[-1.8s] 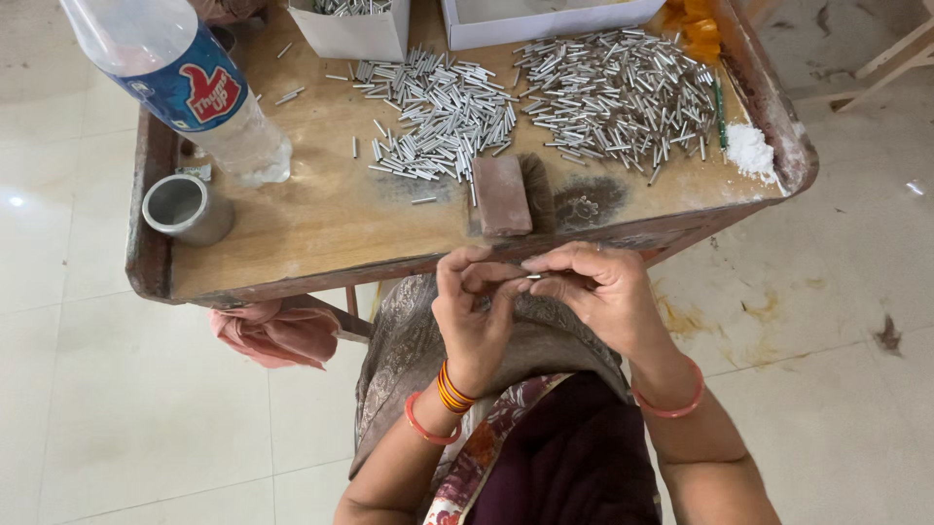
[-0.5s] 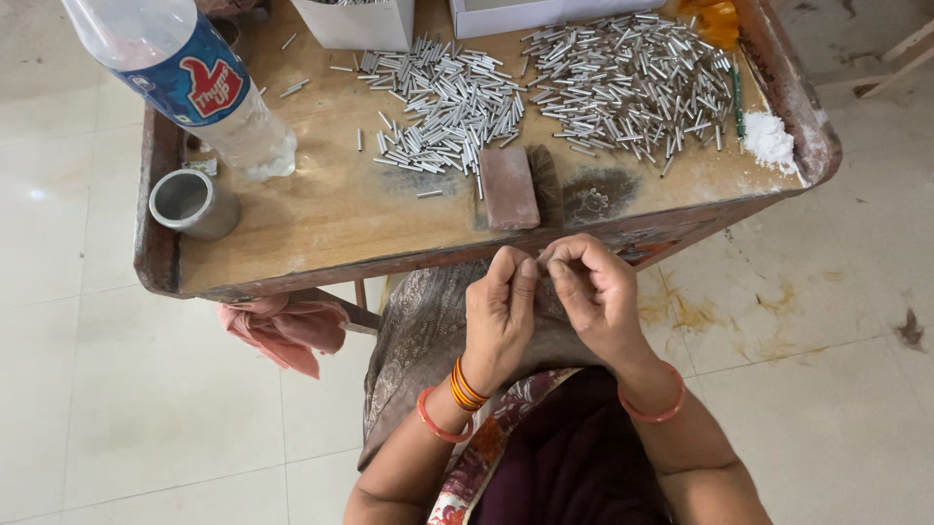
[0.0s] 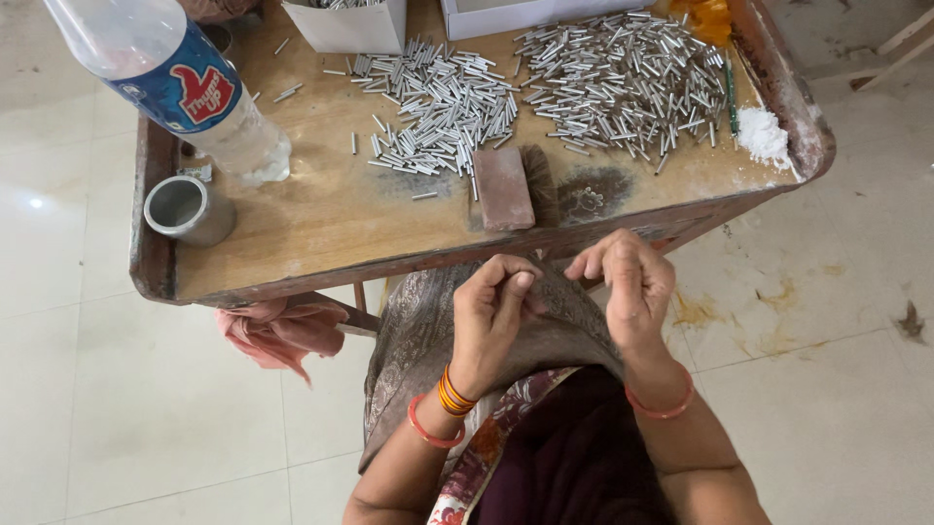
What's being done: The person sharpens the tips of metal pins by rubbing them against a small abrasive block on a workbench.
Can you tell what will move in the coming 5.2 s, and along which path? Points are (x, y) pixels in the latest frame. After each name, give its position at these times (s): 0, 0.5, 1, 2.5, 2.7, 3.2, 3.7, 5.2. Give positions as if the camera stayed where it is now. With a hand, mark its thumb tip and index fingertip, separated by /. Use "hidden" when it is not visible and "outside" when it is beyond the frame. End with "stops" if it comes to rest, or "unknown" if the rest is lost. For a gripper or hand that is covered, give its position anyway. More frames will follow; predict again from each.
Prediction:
left hand: (526, 272)/(536, 277) (520, 282)/(513, 262) (521, 287)/(487, 267) (539, 248)/(523, 225) (575, 233)/(555, 158) (571, 229)/(572, 97) (571, 221)/(580, 86) (548, 222)/(535, 152)
right hand: (618, 245)/(597, 268) (533, 284)/(537, 270) (541, 290)/(540, 283) (570, 206)/(576, 167) (569, 179)/(566, 164) (571, 175)/(558, 162) (613, 142)/(587, 104) (599, 212)/(604, 196)

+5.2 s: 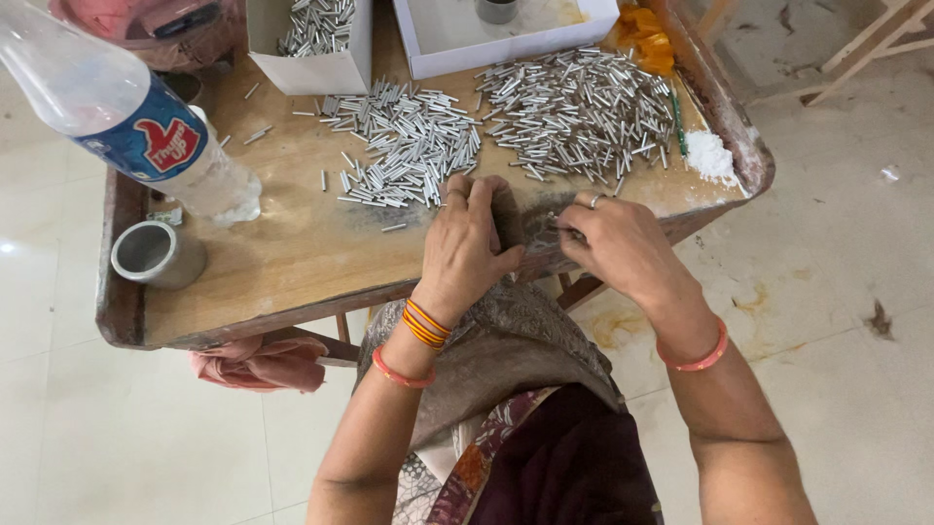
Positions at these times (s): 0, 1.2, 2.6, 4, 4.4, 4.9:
small silver metal pin: (394, 227) (394, 227) (519, 293) hidden hidden hidden
left hand: (514, 250)/(495, 185) (510, 289)/(496, 258) (504, 301)/(448, 271) (509, 260)/(474, 196) (496, 247)/(489, 203) (517, 246)/(514, 219)
right hand: (563, 237)/(566, 222) (529, 296)/(527, 287) (523, 293)/(528, 286) (574, 203)/(562, 162) (536, 244)/(532, 227) (529, 246)/(528, 229)

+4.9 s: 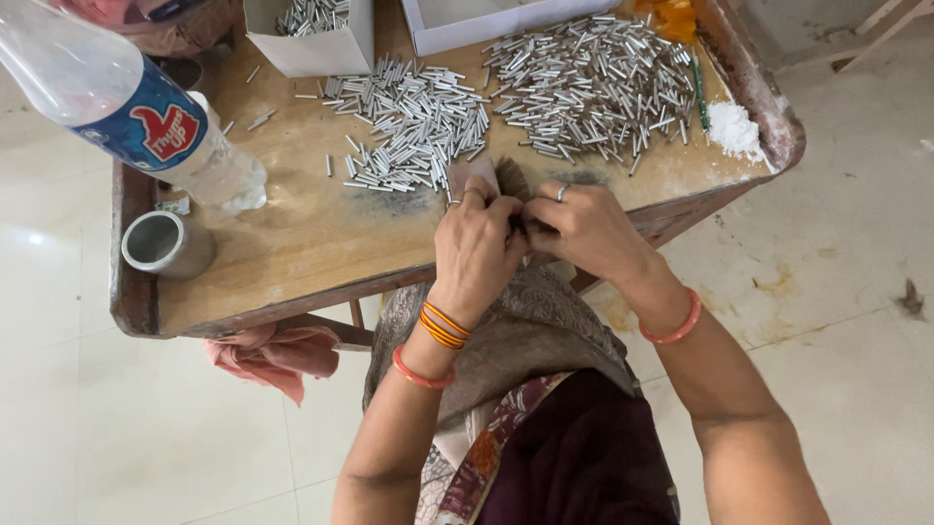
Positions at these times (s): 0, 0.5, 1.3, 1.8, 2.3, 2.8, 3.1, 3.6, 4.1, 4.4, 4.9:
small silver metal pin: hidden hidden hidden hidden hidden (514, 256) (519, 285) (510, 289) (501, 287) (505, 290) (522, 233)
left hand: (519, 235)/(516, 207) (519, 239)/(511, 210) (541, 275)/(510, 223) (505, 282)/(492, 251) (408, 191)/(400, 185) (502, 266)/(499, 257) (517, 291)/(482, 252) (497, 289)/(449, 270) (489, 291)/(431, 264) (498, 297)/(435, 262) (514, 252)/(488, 181)
right hand: (532, 235)/(531, 217) (569, 223)/(573, 212) (549, 277)/(553, 271) (522, 291)/(523, 280) (564, 199)/(563, 198) (546, 257)/(543, 256) (540, 280)/(538, 275) (522, 295)/(517, 281) (513, 291)/(509, 276) (516, 294)/(506, 280) (580, 203)/(570, 159)

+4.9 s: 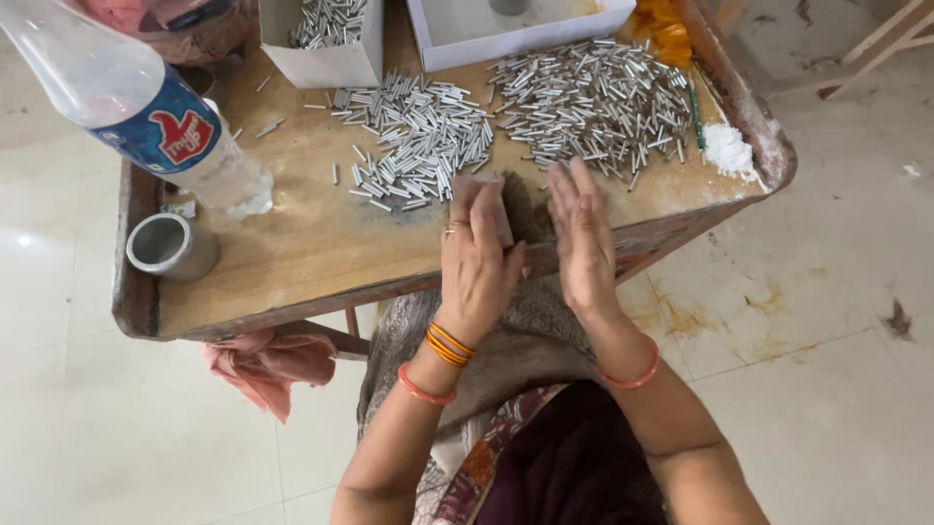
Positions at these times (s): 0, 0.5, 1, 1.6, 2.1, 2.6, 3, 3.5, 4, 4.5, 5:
small silver metal pin: (533, 229) (548, 177) stops
small silver metal pin: hidden hidden hidden hidden hidden hidden hidden (523, 283) (526, 295) (509, 305) (508, 311)
left hand: (520, 248)/(498, 176) (516, 235)/(520, 204) (526, 231)/(520, 215) (523, 251)/(508, 212) (537, 272)/(510, 227) (510, 274)/(499, 243) (426, 194)/(417, 190) (518, 288)/(499, 255) (518, 302)/(462, 270) (498, 303)/(450, 283) (496, 312)/(442, 282)
right hand: (588, 201)/(578, 158) (540, 238)/(535, 221) (531, 234)/(535, 216) (572, 240)/(569, 214) (552, 281)/(555, 273) (531, 278)/(532, 273) (567, 208)/(568, 206) (548, 276)/(547, 273) (537, 288)/(541, 285) (517, 315)/(516, 299) (515, 329)/(513, 307)

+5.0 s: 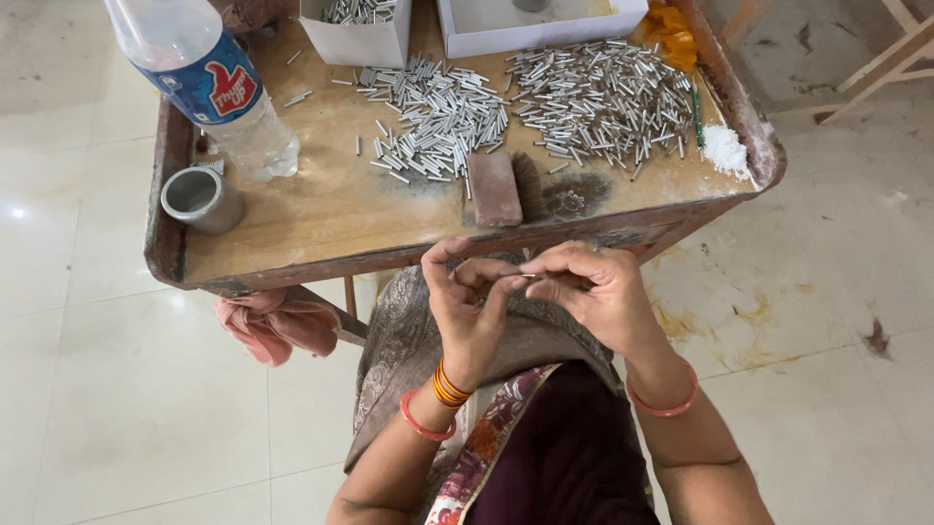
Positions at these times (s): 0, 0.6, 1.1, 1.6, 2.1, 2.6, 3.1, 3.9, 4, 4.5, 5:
left hand: (514, 277)/(466, 244) (514, 276)/(469, 250) (510, 270)/(475, 246) (499, 261)/(470, 247) (529, 222)/(524, 163) (540, 214)/(527, 164) (539, 194)/(536, 169) (535, 219)/(523, 166) (536, 233)/(521, 181) (555, 251)/(532, 208) (533, 251)/(517, 225)
right hand: (533, 291)/(532, 269) (530, 278)/(530, 268) (516, 286)/(521, 247) (529, 275)/(524, 250) (546, 230)/(547, 188) (575, 178)/(569, 155) (546, 195)/(547, 179) (578, 225)/(579, 199) (573, 227)/(581, 199) (564, 252)/(569, 238) (554, 257)/(557, 247)

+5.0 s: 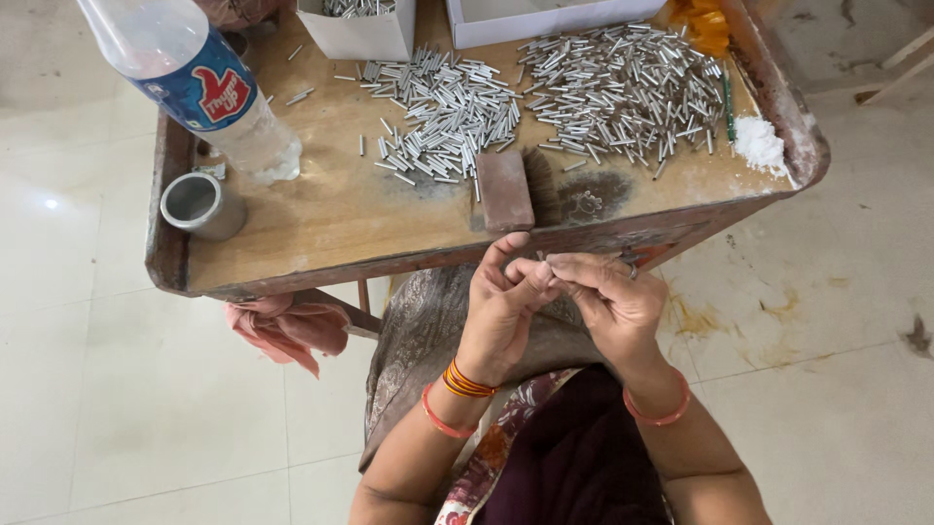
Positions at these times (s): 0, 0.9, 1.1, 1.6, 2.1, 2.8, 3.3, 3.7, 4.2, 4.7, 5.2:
small silver metal pin: hidden (498, 216) (549, 265) (547, 272) (531, 271) (524, 277) hidden hidden hidden hidden hidden
left hand: (539, 268)/(523, 238) (481, 230)/(486, 219) (543, 272)/(542, 256) (541, 279)/(488, 239) (516, 270)/(474, 248) (522, 281)/(474, 249) (553, 228)/(536, 156) (529, 205)/(533, 191) (548, 214)/(543, 198) (550, 227)/(537, 175) (548, 276)/(529, 229)
right hand: (561, 276)/(564, 267) (581, 250)/(577, 246) (572, 265)/(568, 262) (557, 268)/(560, 265) (542, 279)/(540, 259) (538, 279)/(533, 266) (604, 176)/(595, 134) (564, 219)/(561, 204) (556, 217)/(561, 197) (591, 225)/(592, 207) (575, 259)/(578, 249)

